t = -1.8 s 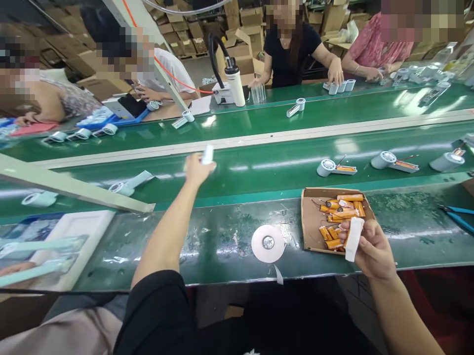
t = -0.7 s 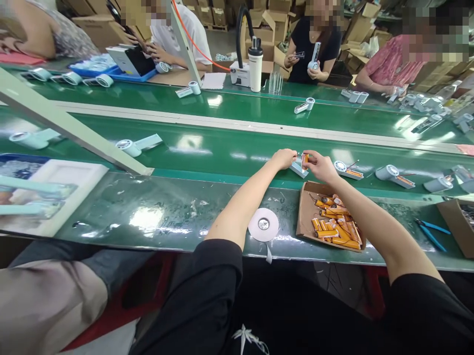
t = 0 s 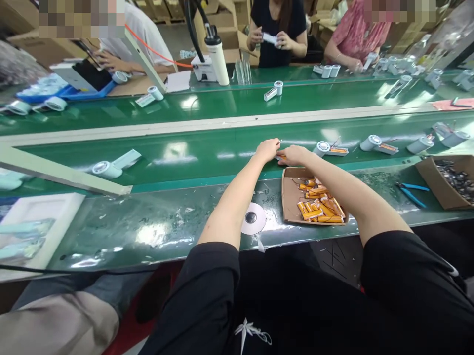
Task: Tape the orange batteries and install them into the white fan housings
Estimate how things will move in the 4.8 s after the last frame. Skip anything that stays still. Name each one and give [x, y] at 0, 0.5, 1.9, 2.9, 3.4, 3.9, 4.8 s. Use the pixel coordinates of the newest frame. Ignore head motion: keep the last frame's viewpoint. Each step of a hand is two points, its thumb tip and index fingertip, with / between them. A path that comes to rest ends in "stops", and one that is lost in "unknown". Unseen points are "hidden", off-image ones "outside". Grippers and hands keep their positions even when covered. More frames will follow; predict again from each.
white tape roll: [252, 218] [252, 218] [256, 235] [269, 225] [273, 234] [275, 225] [269, 249]
white fan housing: [279, 156] [291, 155] [317, 157] stops
orange battery: [281, 157] [295, 156] [327, 160] stops
orange battery: hidden hidden hidden [319, 226] [304, 219] [301, 222] [311, 221]
left hand: [280, 144]/[280, 147] [289, 147]/[286, 144] [253, 244]/[258, 238] [268, 242]/[274, 231] [264, 244]/[279, 242] [264, 237]/[278, 239] [273, 264]/[283, 258]
right hand: [281, 163]/[278, 157] [288, 157]/[289, 151] [278, 276]/[288, 281] [335, 234]/[309, 220] [308, 219]/[297, 225] [298, 224]/[302, 232] [336, 207]/[333, 207]

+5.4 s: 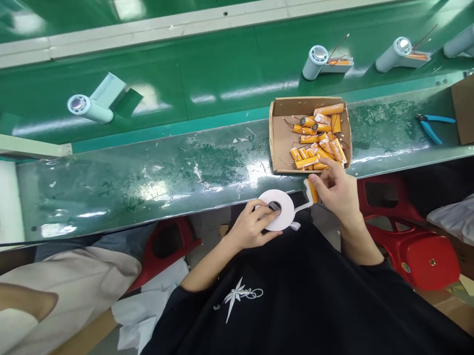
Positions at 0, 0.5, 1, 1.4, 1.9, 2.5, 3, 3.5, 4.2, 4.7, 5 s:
white tape roll: [276, 209] [265, 214] [265, 217] [253, 216] [270, 218] [276, 214] [228, 171] stops
white fan housing: [95, 103] [95, 103] [95, 103] [95, 103] [95, 103] [95, 103] [95, 103] [179, 80] [262, 89] [262, 80] [294, 71]
orange battery: [313, 190] [308, 203] [296, 226] [309, 216] [330, 196] [325, 193] hidden hidden [272, 71] [274, 70] [321, 58]
left hand: [279, 231]/[280, 213] [265, 232]/[273, 218] [266, 234]/[276, 225] [258, 234]/[263, 223] [269, 233]/[279, 238] [271, 227]/[287, 231] [225, 184]/[220, 164] [192, 80]/[185, 73] [260, 79]/[261, 79] [260, 72]/[262, 69] [228, 187]/[232, 172]
right hand: [310, 176]/[314, 166] [314, 195]/[316, 195] [291, 220]/[291, 223] [310, 226]/[306, 216] [331, 205]/[338, 183] [313, 209]/[332, 192] unknown

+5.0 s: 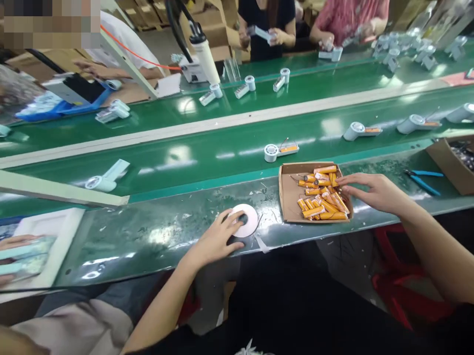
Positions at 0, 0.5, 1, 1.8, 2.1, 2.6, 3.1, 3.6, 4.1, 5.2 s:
white tape roll: [243, 220] [234, 211] [252, 220] [269, 223] [267, 218] [245, 220] stops
white fan housing: [106, 178] [106, 178] [106, 178] [106, 178] [106, 178] [106, 178] [128, 169] [262, 159] [265, 157] [265, 148]
orange battery: hidden hidden hidden [293, 213] [301, 201] [338, 186] [337, 188] [284, 147] [273, 152] [269, 137]
left hand: [241, 235]/[245, 220] [236, 225]/[239, 221] [253, 233]/[256, 228] [260, 235]/[275, 227] [270, 237]/[275, 226] [225, 213]/[219, 202] [157, 163]/[146, 167] [258, 159]/[259, 159] [263, 151]/[264, 152] [244, 232]/[249, 221]
right hand: [336, 185]/[329, 183] [272, 276]/[282, 274] [306, 179]/[301, 172] [294, 208]/[287, 199] [302, 203]/[304, 182] [322, 194]/[342, 173] [322, 193]/[339, 177] [276, 150]/[274, 134] [269, 158]/[265, 150] [298, 210]/[294, 209]

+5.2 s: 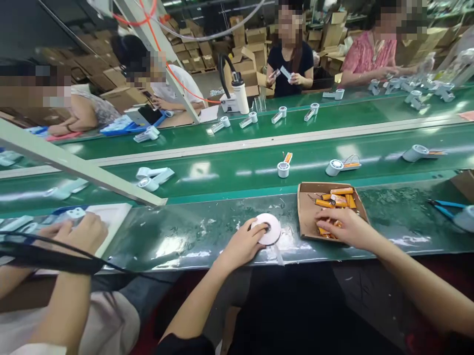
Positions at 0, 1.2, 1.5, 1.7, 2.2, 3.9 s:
white tape roll: [266, 229] [246, 222] stops
white fan housing: [284, 168] [284, 168] [285, 171] [284, 170] [288, 171] [306, 170]
orange battery: [288, 158] [288, 158] hidden hidden hidden [311, 161]
left hand: [262, 244]/[268, 233] [294, 164]/[292, 158] [305, 158]/[307, 158] [303, 157]/[304, 155] [304, 157]/[305, 155] [326, 149]/[316, 152]
right hand: [317, 225]/[313, 225] [387, 229]/[387, 241] [392, 229]/[389, 241] [396, 229]/[390, 241] [397, 229]/[390, 241] [461, 226]/[443, 227]

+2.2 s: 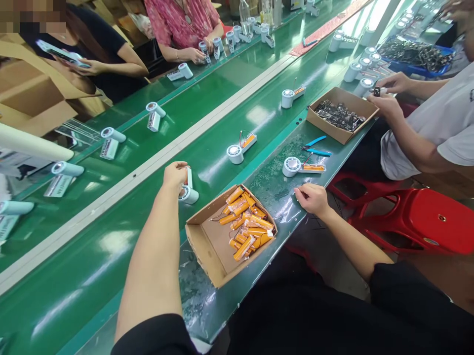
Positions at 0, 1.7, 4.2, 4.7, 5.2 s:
white fan housing: [188, 191] [201, 180] [231, 154] stops
orange battery: hidden [199, 166] [211, 151] stops
white fan housing: [295, 167] [296, 167] [272, 324] [271, 303] [272, 301]
orange battery: [313, 168] [311, 171] hidden outside [321, 272]
left hand: [186, 169]/[187, 164] [199, 147]/[195, 155] [256, 282]/[265, 287] [250, 264]/[259, 276] [276, 284]/[270, 282]
right hand: [294, 189]/[297, 199] [323, 158]/[318, 162] [255, 303]/[259, 304] [294, 327]/[300, 328] [338, 241]/[341, 244]

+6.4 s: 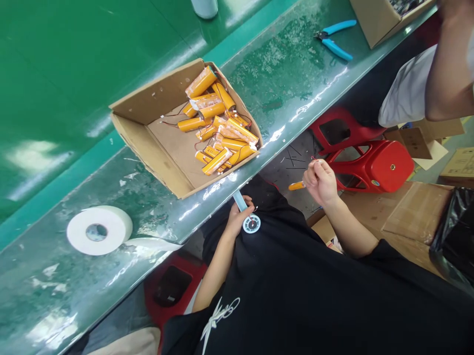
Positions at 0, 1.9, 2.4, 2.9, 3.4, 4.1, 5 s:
white tape roll: [99, 230] [99, 230] [98, 229] [72, 261] [73, 268] [116, 237] [124, 239]
white fan housing: [248, 217] [270, 231] [167, 234] [148, 214] stops
orange battery: hidden hidden hidden hidden hidden [124, 175] [134, 178]
left hand: [255, 206]/[250, 199] [271, 245]/[273, 225] [138, 243]/[133, 226] [108, 262]/[86, 264] [126, 262]/[101, 260] [130, 256]/[137, 236] [146, 251]/[159, 225]
right hand: [316, 162]/[311, 169] [338, 194]/[341, 186] [205, 228]/[198, 221] [176, 242]/[167, 220] [169, 185]/[181, 177] [94, 189]/[103, 155] [107, 196]/[107, 136]

